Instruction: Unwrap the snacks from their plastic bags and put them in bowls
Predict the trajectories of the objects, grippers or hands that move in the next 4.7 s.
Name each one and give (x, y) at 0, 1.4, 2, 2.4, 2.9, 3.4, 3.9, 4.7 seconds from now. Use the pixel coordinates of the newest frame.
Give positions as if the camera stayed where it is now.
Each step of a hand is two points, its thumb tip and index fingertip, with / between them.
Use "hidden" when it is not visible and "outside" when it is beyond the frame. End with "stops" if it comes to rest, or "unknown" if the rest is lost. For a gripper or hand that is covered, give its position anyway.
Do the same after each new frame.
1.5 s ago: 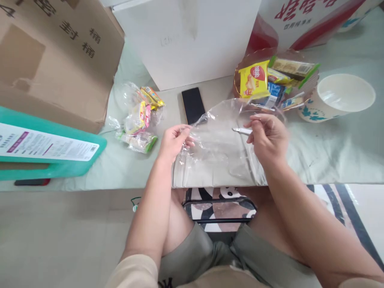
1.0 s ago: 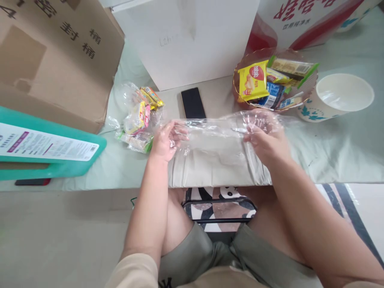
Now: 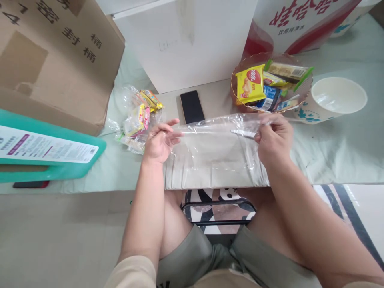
clear plastic bag: (217, 142) (221, 150) (211, 155) (202, 146) (216, 149) (212, 149) stops
white utility knife: (246, 134) (257, 132) (259, 135) stops
left hand: (171, 126)/(169, 132) (171, 127)/(173, 130) (181, 141)/(181, 133) (163, 124)/(167, 118) (207, 142)/(207, 139) (198, 135)/(193, 142) (195, 144)/(194, 149) (194, 133)/(188, 135)
right hand: (258, 123)/(260, 126) (260, 132)/(264, 134) (217, 134)/(218, 122) (211, 138)/(219, 139) (219, 137)/(223, 136) (222, 140)/(224, 142) (221, 141)/(222, 143) (223, 133)/(230, 137)

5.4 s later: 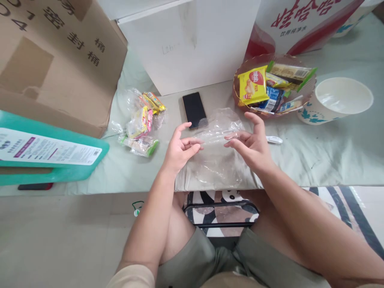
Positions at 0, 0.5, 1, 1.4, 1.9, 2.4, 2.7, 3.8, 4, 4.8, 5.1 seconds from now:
clear plastic bag: (216, 148) (218, 160) (224, 151) (220, 140) (217, 146) (217, 140) (228, 146) (379, 86) (334, 98) hidden hidden
left hand: (203, 147)/(192, 125) (204, 156)/(204, 146) (214, 157)/(211, 149) (212, 139)/(209, 134) (199, 139)/(199, 138) (201, 137)/(194, 128) (223, 142)/(220, 132) (340, 93)/(367, 88) (319, 102)/(332, 103) (235, 123)/(227, 133) (180, 129)/(179, 136)
right hand: (228, 140)/(239, 120) (233, 160)/(228, 149) (241, 147)/(244, 148) (228, 145)/(232, 145) (236, 140)/(234, 136) (228, 140)/(232, 139) (226, 142)/(231, 145) unknown

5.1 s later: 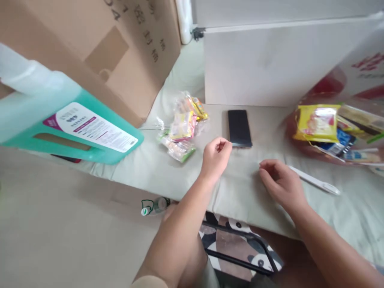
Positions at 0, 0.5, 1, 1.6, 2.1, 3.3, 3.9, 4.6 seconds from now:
clear plastic bag: (181, 118) (216, 128) (274, 144) (279, 165) (260, 158) (231, 132) (258, 141) (254, 150)
white utility knife: (312, 180) (312, 180) (312, 180) (312, 180) (312, 180) (292, 171) (275, 163) (277, 157)
yellow and pink wafer packs: (183, 126) (216, 138) (269, 159) (268, 167) (265, 149) (233, 130) (260, 137) (256, 148)
left hand: (232, 143)/(229, 150) (210, 130)/(206, 142) (266, 156)/(261, 152) (279, 181)/(268, 150) (270, 166)/(266, 151) (239, 147)/(240, 142) (262, 159)/(262, 162) unknown

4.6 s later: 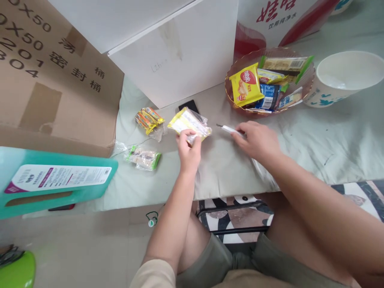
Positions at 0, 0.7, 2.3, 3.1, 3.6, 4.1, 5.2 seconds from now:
clear plastic bag: (209, 136) (211, 143) hidden (191, 158) (193, 146) (207, 151) (207, 154)
white utility knife: (234, 132) (256, 133) stops
yellow and pink wafer packs: (210, 134) (211, 142) (209, 149) (216, 147) (233, 121) (336, 61) (304, 76)
right hand: (232, 134)/(235, 137) (227, 147)/(217, 140) (231, 150)/(227, 139) (209, 163)/(207, 136) (225, 130)/(225, 114) (335, 50)/(356, 40) (298, 72)/(316, 43)

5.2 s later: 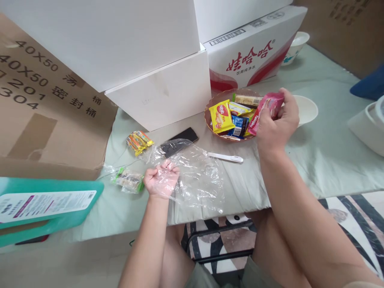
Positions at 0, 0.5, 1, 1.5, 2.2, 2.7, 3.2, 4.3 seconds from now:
clear plastic bag: (191, 178) (191, 176) (197, 180) (190, 186) (178, 165) (185, 166) stops
yellow and pink wafer packs: (264, 113) (267, 109) (258, 122) stops
left hand: (158, 170)/(157, 176) (156, 171)/(157, 178) (166, 175)/(166, 179) (168, 169)/(170, 168) (136, 160)/(137, 167) (150, 162)/(149, 164) (154, 163)/(153, 164) (151, 169)/(147, 167)
right hand: (258, 110)/(267, 91) (251, 116)/(246, 117) (201, 156)/(195, 149) (191, 167)/(188, 167) (201, 153)/(204, 144) (209, 149)/(209, 148) (211, 147)/(207, 146) (214, 147)/(224, 149)

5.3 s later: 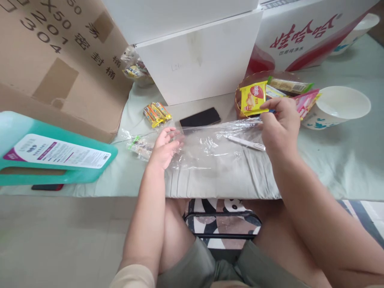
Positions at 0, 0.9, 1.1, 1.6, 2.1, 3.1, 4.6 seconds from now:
clear plastic bag: (213, 142) (206, 147) (211, 152) (215, 152) (214, 153) (219, 161) (219, 173)
left hand: (180, 143)/(173, 131) (185, 152)/(188, 142) (191, 160)/(195, 153) (190, 161)/(189, 159) (204, 168)/(204, 155) (186, 170)/(190, 170) (201, 190)/(203, 197)
right hand: (263, 117)/(258, 111) (229, 158)/(221, 146) (233, 154)/(226, 151) (241, 170)/(233, 158) (244, 183)/(234, 168) (252, 165)/(245, 164) (245, 167)/(239, 164)

